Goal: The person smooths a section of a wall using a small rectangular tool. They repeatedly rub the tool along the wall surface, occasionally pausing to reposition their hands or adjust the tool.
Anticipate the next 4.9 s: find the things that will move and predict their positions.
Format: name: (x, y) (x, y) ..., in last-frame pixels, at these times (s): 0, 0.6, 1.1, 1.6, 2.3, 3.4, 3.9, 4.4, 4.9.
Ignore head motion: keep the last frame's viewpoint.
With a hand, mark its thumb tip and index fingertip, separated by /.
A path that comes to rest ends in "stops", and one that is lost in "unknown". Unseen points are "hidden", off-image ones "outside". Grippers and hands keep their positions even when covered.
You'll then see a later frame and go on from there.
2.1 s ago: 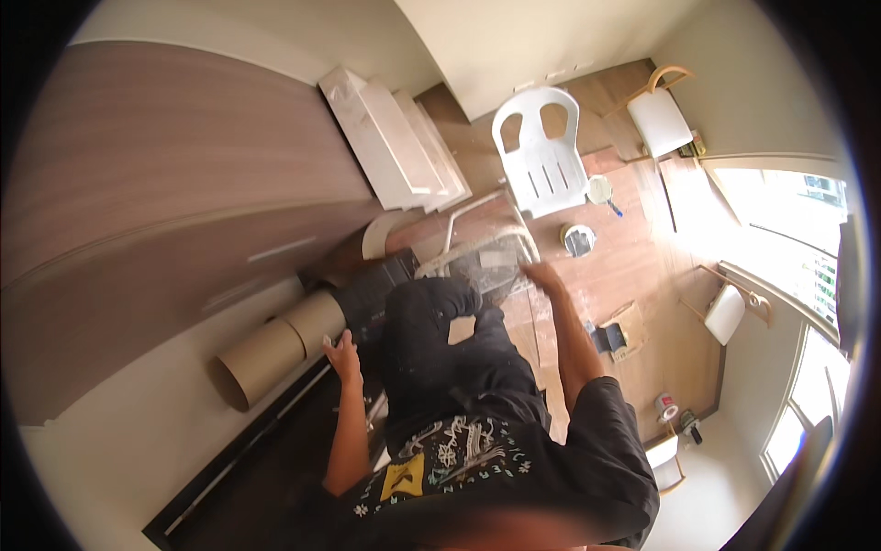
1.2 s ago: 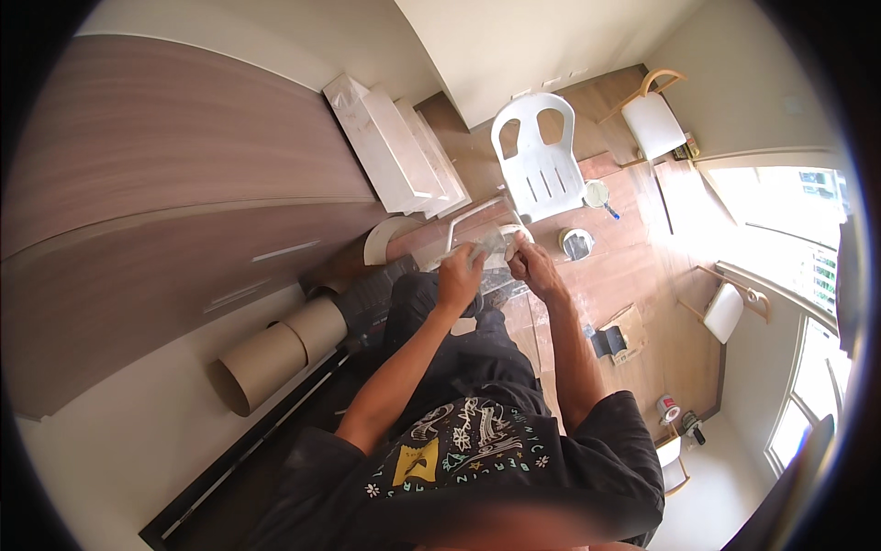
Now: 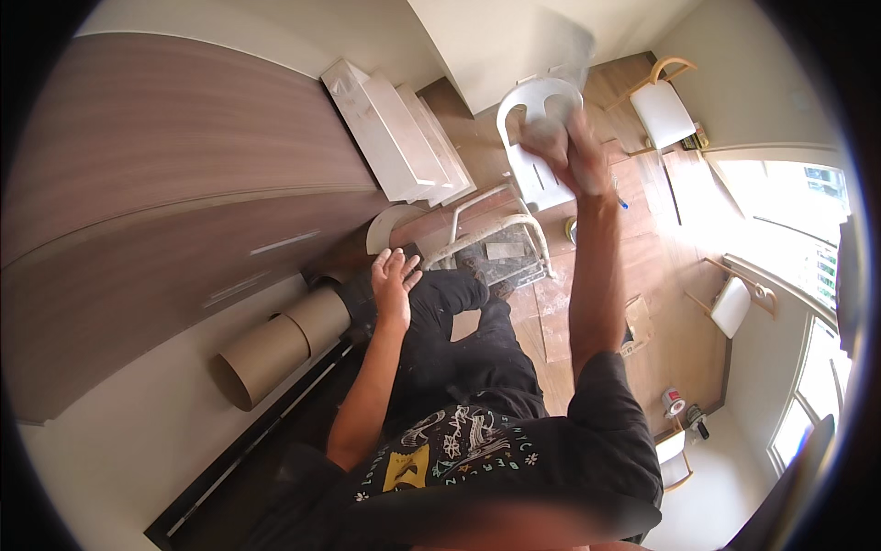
folded gray sandpaper sheet: (560, 58) (479, 221) (455, 87) (509, 122) (567, 311) (525, 287) (553, 311) (547, 311) (542, 321)
left hand: (397, 254)/(389, 249) (474, 228)/(474, 222) (415, 213)/(424, 211) (384, 249)/(380, 246) (442, 232)/(434, 214) (469, 286)/(506, 234) (466, 333)/(530, 265) (511, 283)/(519, 275) (512, 275)/(518, 278)
right hand: (550, 131)/(535, 147) (514, 233)/(509, 266) (518, 127)/(505, 144) (545, 146)/(542, 168) (573, 322)/(574, 319) (548, 303)/(570, 275) (597, 324)/(594, 305) (586, 331)/(572, 306) (557, 355)/(569, 321)

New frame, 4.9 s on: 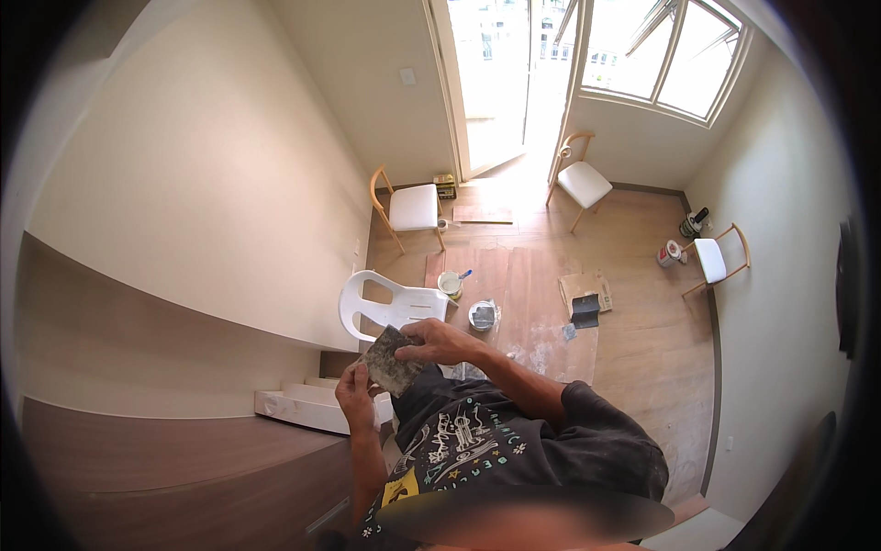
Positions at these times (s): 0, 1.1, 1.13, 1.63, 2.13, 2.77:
folded gray sandpaper sheet: (391, 360) (402, 333) (402, 334) (428, 362) (439, 317) (422, 304)
left hand: (360, 364)/(368, 363) (378, 355)/(378, 350) (377, 356)/(378, 351) (411, 360)/(409, 354) (143, 377)/(110, 380) unknown
right hand: (399, 356)/(397, 344) (408, 330)/(406, 316) (409, 330)/(406, 317) (420, 344)/(411, 325) (431, 295)/(429, 298) (435, 288)/(431, 289)

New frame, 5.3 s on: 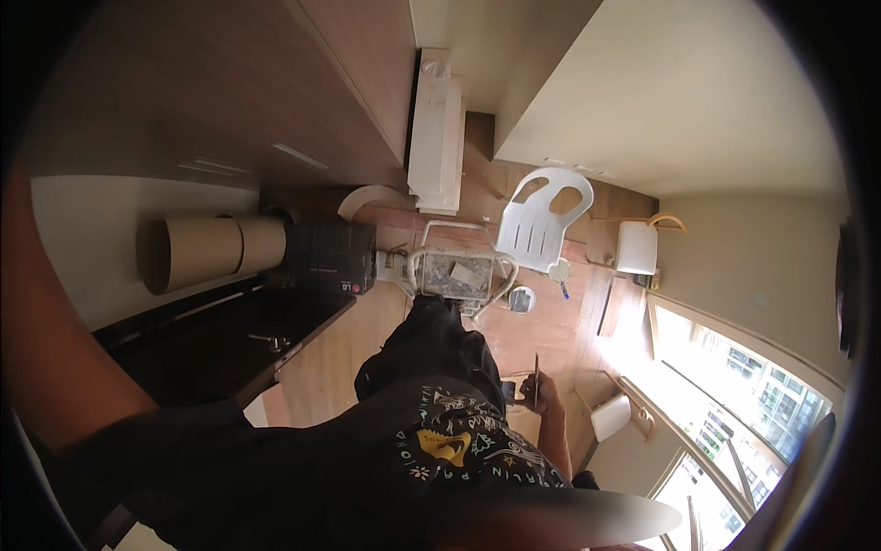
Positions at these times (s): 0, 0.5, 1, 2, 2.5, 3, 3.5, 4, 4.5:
folded gray sandpaper sheet: (537, 379) (488, 349) (508, 353) (554, 280) (553, 212) hidden hidden hidden hidden
right hand: (535, 364)/(532, 376) (500, 336)/(490, 346) (528, 326)/(522, 342) (610, 265)/(582, 264) (613, 251)/(599, 245) (638, 326)/(630, 320) (632, 311)/(624, 305) (628, 314)/(621, 309) (622, 325)/(615, 319)

